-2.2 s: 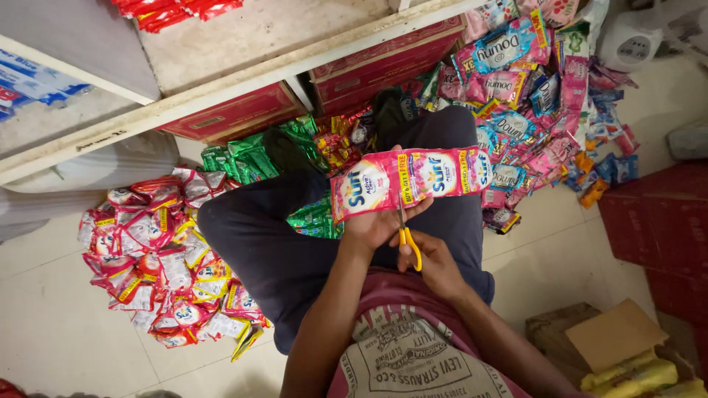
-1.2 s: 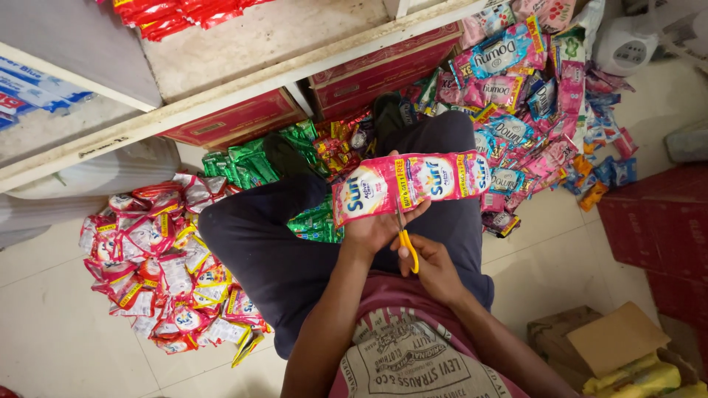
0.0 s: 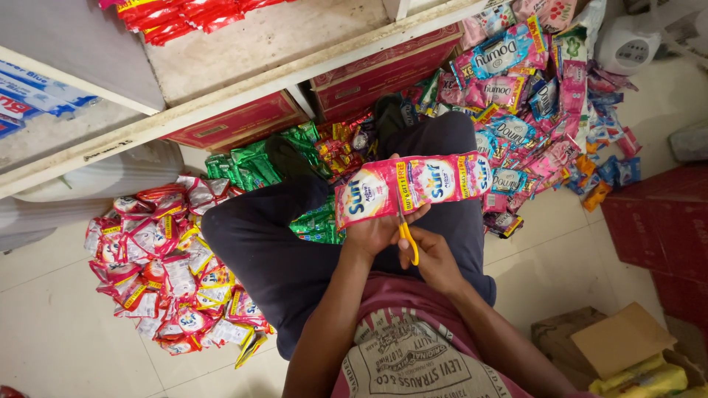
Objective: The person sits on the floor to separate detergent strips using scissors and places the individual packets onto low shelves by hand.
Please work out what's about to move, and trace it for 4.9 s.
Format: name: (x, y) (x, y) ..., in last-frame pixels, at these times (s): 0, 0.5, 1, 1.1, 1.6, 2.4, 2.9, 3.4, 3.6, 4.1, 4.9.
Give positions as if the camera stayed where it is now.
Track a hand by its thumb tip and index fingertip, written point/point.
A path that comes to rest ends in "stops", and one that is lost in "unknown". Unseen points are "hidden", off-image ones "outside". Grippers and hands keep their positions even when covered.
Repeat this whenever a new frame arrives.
yellow-handled scissors: (405, 230) (403, 230) (402, 226) (402, 226) (400, 222) (401, 216) (401, 213) (399, 212) (398, 211) (398, 208) (399, 204)
left hand: (361, 176)/(397, 158) (360, 177)/(391, 158) (366, 180)/(391, 157) (355, 180)/(390, 156) (357, 180)/(387, 158) (345, 184)/(386, 160) (358, 181)/(383, 161) (363, 179)/(382, 159) stops
right hand: (401, 240)/(392, 243) (399, 242)/(392, 243) (398, 238)/(392, 241) (399, 236)/(391, 238) (396, 234)/(390, 238) (397, 227)/(388, 227) (397, 221)/(391, 227) (394, 221)/(388, 225) (393, 221)/(387, 224) (392, 216)/(391, 227) (394, 212)/(394, 225)

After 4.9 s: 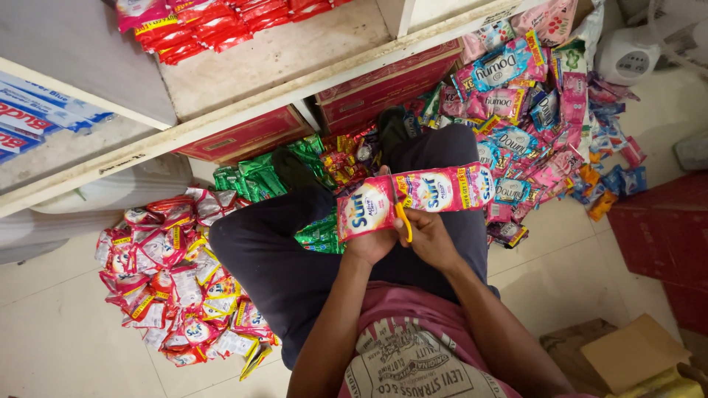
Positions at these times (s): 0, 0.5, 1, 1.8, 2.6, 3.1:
yellow-handled scissors: (400, 211) (394, 208) (404, 207) (424, 149) (420, 146) (390, 180)
pink Surf detergent packet: (366, 208) (349, 221) (352, 283) (166, 3) outside outside
left hand: (366, 191)/(385, 170) (359, 210)/(371, 187) (295, 229)/(346, 181) outside outside (335, 185)/(329, 172)
right hand: (396, 219)/(396, 232) (388, 224)/(382, 215) (399, 229)/(390, 198) (422, 162)/(428, 144) (415, 162)/(424, 144) (409, 187)/(399, 174)

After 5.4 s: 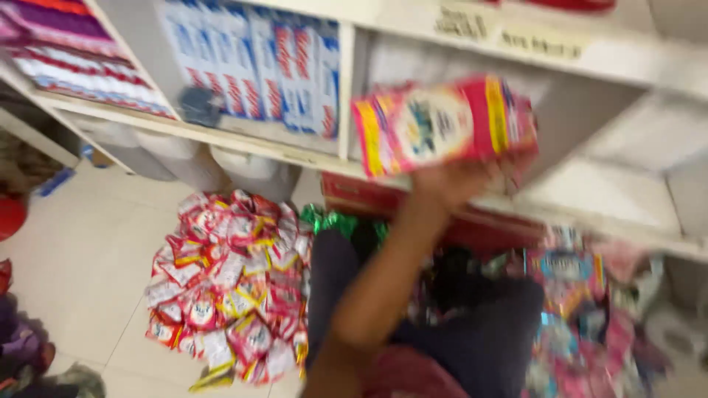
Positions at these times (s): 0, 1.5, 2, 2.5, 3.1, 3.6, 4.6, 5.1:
pink Surf detergent packet: (418, 126) (408, 153) (409, 153) (410, 151) (415, 158) (415, 160) (413, 160) (415, 168)
pink Surf detergent packet: (513, 119) (512, 143) (511, 143) (512, 142) (516, 150) (514, 152) (510, 151) (509, 161)
left hand: (422, 117)/(480, 106) (419, 119)/(483, 100) (422, 121)/(489, 106) (423, 118)/(488, 99) (429, 124)/(496, 108) (430, 128)/(493, 112) (423, 129)/(493, 110) (427, 137)/(492, 122)
right hand: (667, 83)/(658, 71) (469, 255)/(458, 234) (469, 249)/(458, 231) (469, 247)/(459, 233) (477, 247)/(461, 234) (479, 248)/(462, 233) (472, 249)/(459, 240) (477, 250)/(461, 240)

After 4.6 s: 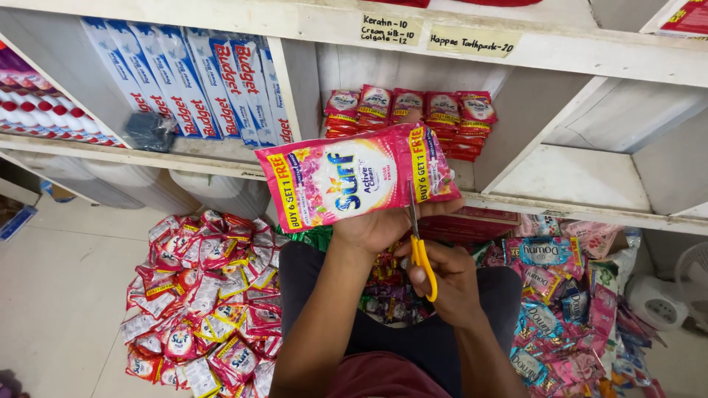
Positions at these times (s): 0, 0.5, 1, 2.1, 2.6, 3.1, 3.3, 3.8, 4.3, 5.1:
yellow-handled scissors: (418, 245) (420, 246) (418, 246) (417, 244) (418, 243) (418, 240) (418, 239) (417, 239) (432, 259) (452, 353)
pink Surf detergent packet: (337, 178) (344, 186) (342, 188) (345, 195) (346, 198) (349, 199) (350, 199) (351, 203) (372, 215) (423, 305)
pink Surf detergent packet: (435, 163) (437, 171) (435, 175) (433, 184) (432, 187) (434, 191) (435, 191) (435, 197) (451, 219) (488, 335)
left hand: (340, 146)/(414, 119) (349, 153)/(417, 131) (347, 157)/(413, 139) (351, 163)/(411, 145) (361, 167)/(412, 147) (366, 172)/(415, 150) (362, 174)/(415, 150) (366, 176)/(416, 156) (384, 185)/(438, 173) (433, 291)/(463, 298)
right hand: (411, 267)/(401, 255) (414, 268)/(402, 255) (412, 266)/(404, 258) (409, 263)/(401, 255) (410, 260)/(402, 255) (411, 256)/(402, 252) (411, 256)/(403, 251) (410, 254)/(403, 249) (426, 280)/(418, 270) (447, 359)/(439, 358)

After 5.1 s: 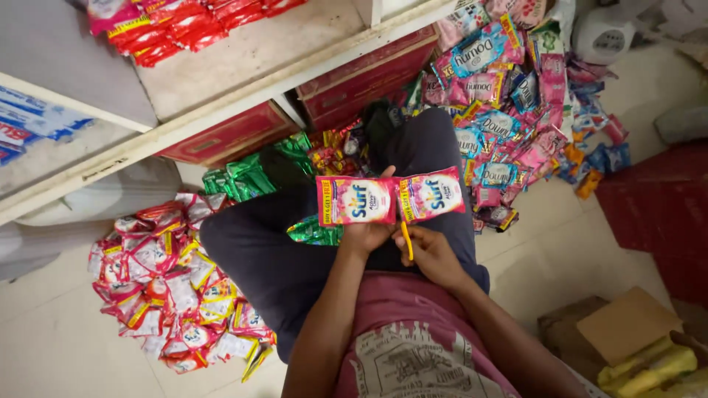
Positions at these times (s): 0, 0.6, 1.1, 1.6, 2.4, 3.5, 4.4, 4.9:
yellow-handled scissors: (404, 229) (404, 219) (405, 216) (404, 216) (403, 213) (399, 207) (398, 210) (384, 223)
pink Surf detergent packet: (356, 200) (355, 200) (356, 202) (355, 202) (355, 204) (353, 207) (349, 209) (353, 235)
left hand: (359, 180)/(392, 168) (360, 184)/(386, 170) (361, 186)/(385, 171) (361, 187)/(384, 173) (362, 188)/(384, 174) (361, 190)/(384, 180) (356, 190)/(382, 182) (368, 204)/(375, 205)
right hand: (400, 239)/(394, 239) (401, 226)/(394, 229) (400, 223)/(401, 233) (399, 222)/(396, 232) (397, 220)/(394, 227) (395, 218)/(394, 225) (392, 218)/(391, 227) (378, 239)/(373, 225)

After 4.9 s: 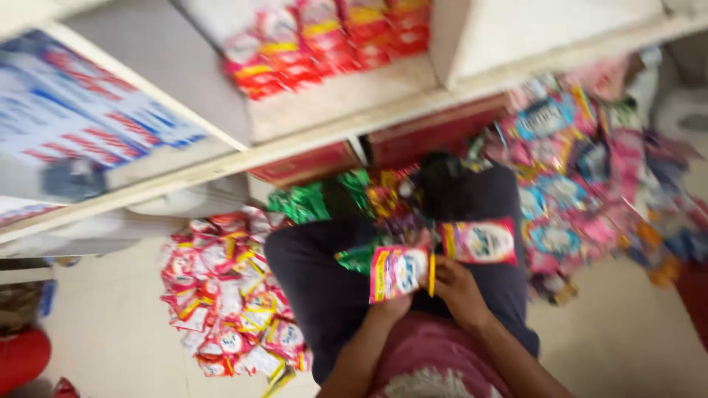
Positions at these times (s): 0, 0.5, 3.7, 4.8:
yellow-handled scissors: (431, 265) (421, 262) (497, 241) (496, 202)
pink Surf detergent packet: (398, 272) (405, 283) (249, 68) (249, 68)
pink Surf detergent packet: (479, 241) (479, 241) (475, 252) (399, 118)
left hand: (419, 244)/(424, 248) (403, 286)/(415, 276) unknown
right hand: (423, 279)/(420, 265) (429, 272)/(418, 249) (496, 246)/(506, 232) (481, 206)/(496, 193)

